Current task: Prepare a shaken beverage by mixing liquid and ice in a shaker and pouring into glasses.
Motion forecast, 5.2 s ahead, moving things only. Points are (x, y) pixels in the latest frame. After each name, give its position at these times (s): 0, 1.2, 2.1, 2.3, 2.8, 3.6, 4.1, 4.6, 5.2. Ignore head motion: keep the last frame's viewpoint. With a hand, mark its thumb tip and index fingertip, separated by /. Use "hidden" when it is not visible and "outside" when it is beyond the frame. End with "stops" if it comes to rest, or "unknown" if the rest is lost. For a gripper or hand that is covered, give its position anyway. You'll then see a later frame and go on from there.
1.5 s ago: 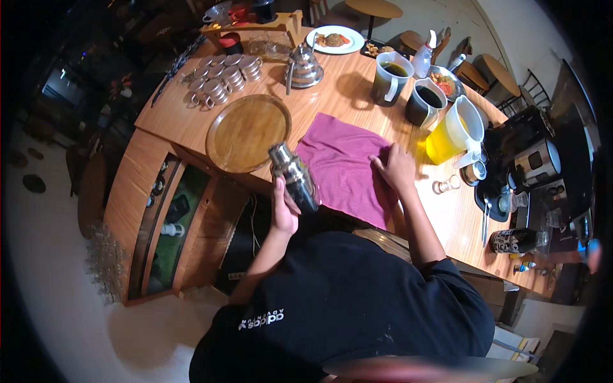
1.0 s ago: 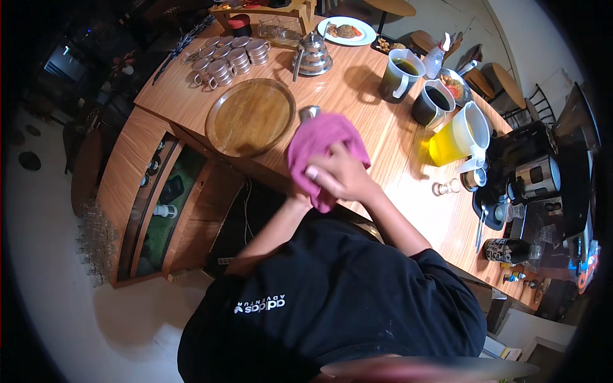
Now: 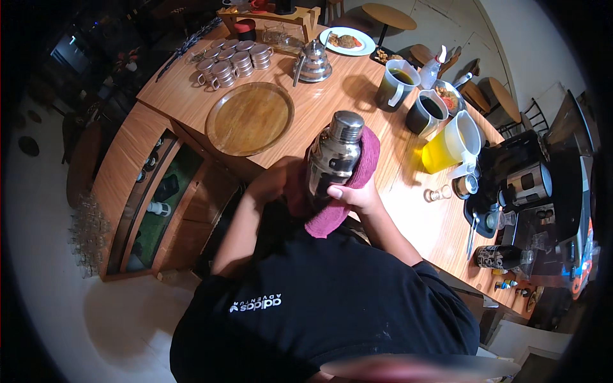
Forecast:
steel cocktail shaker body: (329, 175) (320, 178) (308, 192) (305, 195) hidden hidden hidden (316, 211) (352, 202)
steel shaker strainer top: (339, 146) (320, 166) hidden hidden hidden hidden hidden (314, 193) (354, 186)
small steel shaker cap: (347, 125) (319, 154) (310, 172) (308, 172) hidden hidden hidden (313, 175) (359, 171)
pink cloth: (345, 187) (322, 195) (315, 211) (321, 217) (327, 237) (328, 236) (310, 212) (314, 232) (326, 205)
left hand: (301, 155)/(315, 160) (308, 172)/(322, 166) (311, 208)/(320, 178) (323, 232)/(318, 182) (332, 230)/(324, 183) (331, 239)/(327, 194) (321, 212)/(313, 178) (315, 219)/(316, 185) (333, 176)/(353, 179)
right hand: (327, 191)/(331, 139) (340, 176)/(347, 143) (304, 179)/(302, 156) (293, 180)/(296, 142) (299, 193)/(291, 170) (303, 192)/(309, 190) (289, 225)/(277, 198) (322, 216)/(334, 185) (341, 216)/(355, 188)

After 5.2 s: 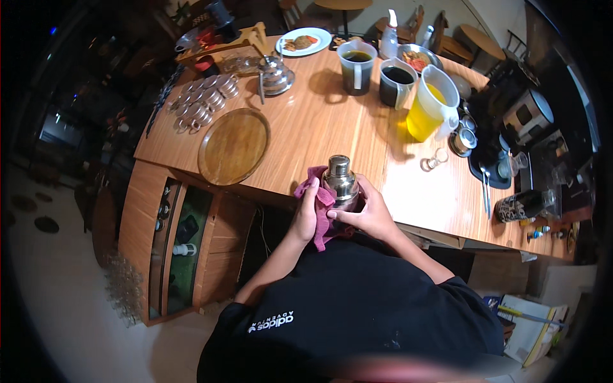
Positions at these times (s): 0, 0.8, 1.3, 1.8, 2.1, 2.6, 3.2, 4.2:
steel cocktail shaker body: (341, 197) (405, 172) (403, 172) (403, 172) (403, 172) (403, 172) (403, 172) hidden
steel shaker strainer top: (339, 181) (410, 170) (413, 165) (413, 165) (413, 165) (413, 165) (413, 165) hidden
small steel shaker cap: (339, 165) (414, 164) (418, 158) (418, 158) (418, 158) (418, 158) (418, 158) hidden
pink cloth: (321, 206) (337, 179) (326, 190) (318, 166) (310, 156) (299, 153) (315, 161) (311, 150)
left hand: (314, 177)/(338, 174) (332, 170)/(326, 172) (308, 198)/(328, 191) (282, 158)/(277, 141) (267, 171)/(264, 161) (259, 163)/(259, 154) (317, 161)/(320, 138) (402, 202)/(412, 174)
right hand: (332, 214)/(342, 182) (396, 188)/(418, 158) (352, 203)/(345, 174) (327, 154)/(333, 131) (288, 160)/(288, 139) (288, 166)/(296, 142) (337, 172)/(343, 152) (396, 152)/(401, 156)

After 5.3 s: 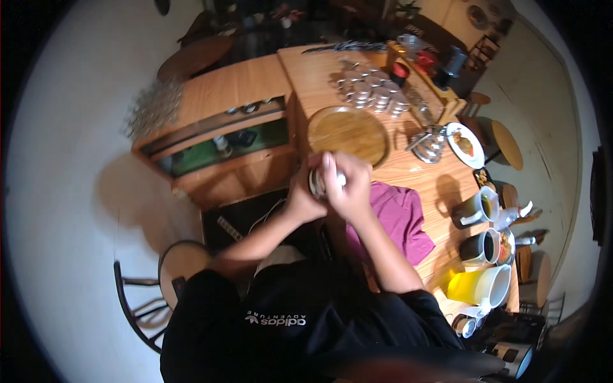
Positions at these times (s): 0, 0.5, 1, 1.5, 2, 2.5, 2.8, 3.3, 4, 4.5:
steel cocktail shaker body: (316, 186) (248, 159) (218, 146) (211, 131) (190, 126) (191, 107) (194, 103) (196, 96) (190, 95) (189, 93)
steel shaker strainer top: (324, 181) (246, 149) (214, 134) (208, 117) (186, 114) (183, 95) (184, 93) (181, 97) (176, 99) (175, 99)
small steel shaker cap: hidden (247, 131) (209, 114) (202, 58) (229, 98) (213, 87) (213, 87) hidden hidden hidden
left hand: (341, 197)/(329, 167) (261, 162)/(242, 135) (229, 147)/(217, 128) (220, 133)/(208, 115) (202, 120)/(182, 113) (194, 100)/(181, 98) (180, 104)/(178, 101) (167, 119)/(165, 117) stops
right hand: (322, 162)/(324, 173) (242, 130)/(256, 128) (206, 123)/(218, 119) (206, 74)/(199, 65) (228, 106)/(231, 96) (189, 118)/(192, 98) (188, 111)/(192, 92) (194, 105)/(190, 89) (193, 100)/(184, 90) (192, 97)/(182, 89)

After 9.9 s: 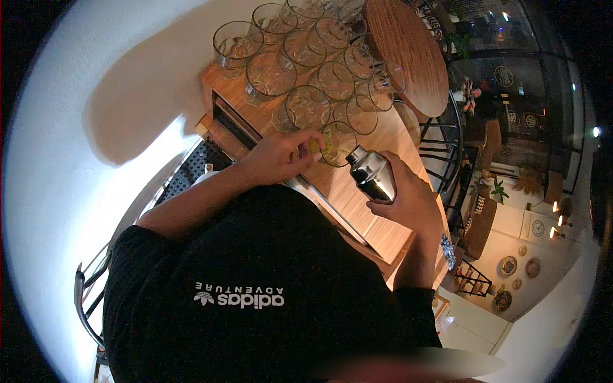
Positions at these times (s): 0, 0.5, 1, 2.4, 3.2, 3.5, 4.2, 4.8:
steel cocktail shaker body: (377, 182) (379, 179) (381, 178) (382, 169) (380, 163) (376, 156) (345, 154) (398, 173)
steel shaker strainer top: (361, 162) (361, 159) (360, 161) (359, 154) (355, 152) (352, 150) (358, 147) (362, 145)
left hand: (316, 159)/(320, 145) (317, 158)/(320, 145) (316, 161)/(314, 149) (321, 159)/(321, 144) (323, 158)/(322, 142) (323, 158)/(323, 142) (306, 150)/(307, 142) (308, 160)/(298, 152)
right hand: (373, 206)/(384, 153) (377, 204)/(384, 149) (379, 203)/(385, 145) (383, 193)/(386, 138) (387, 185)/(383, 133) (390, 178)/(376, 126) (363, 167)/(352, 134) (369, 193)/(388, 129)

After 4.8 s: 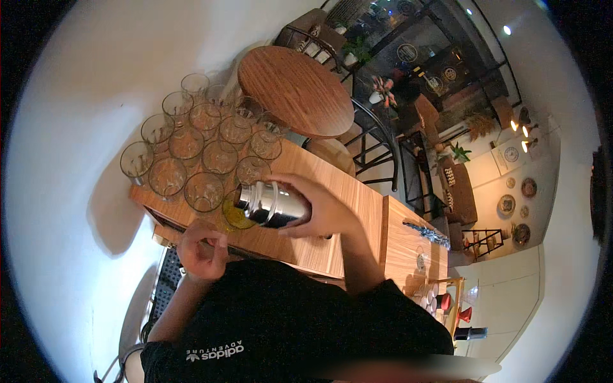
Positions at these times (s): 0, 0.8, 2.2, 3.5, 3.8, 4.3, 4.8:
steel cocktail shaker body: (289, 208) (325, 254) (368, 257) (375, 257) stops
steel shaker strainer top: (257, 200) (310, 234) (337, 246) (352, 243) stops
left hand: (220, 234)/(208, 230) (334, 271)/(329, 226) (353, 230)/(338, 240) (367, 263)/(372, 254) (375, 323)/(376, 322) outside outside
right hand: (286, 236)/(270, 175) (304, 276)/(311, 226) (349, 262)/(374, 248) (373, 314)/(371, 313) (378, 360)/(387, 354) outside outside

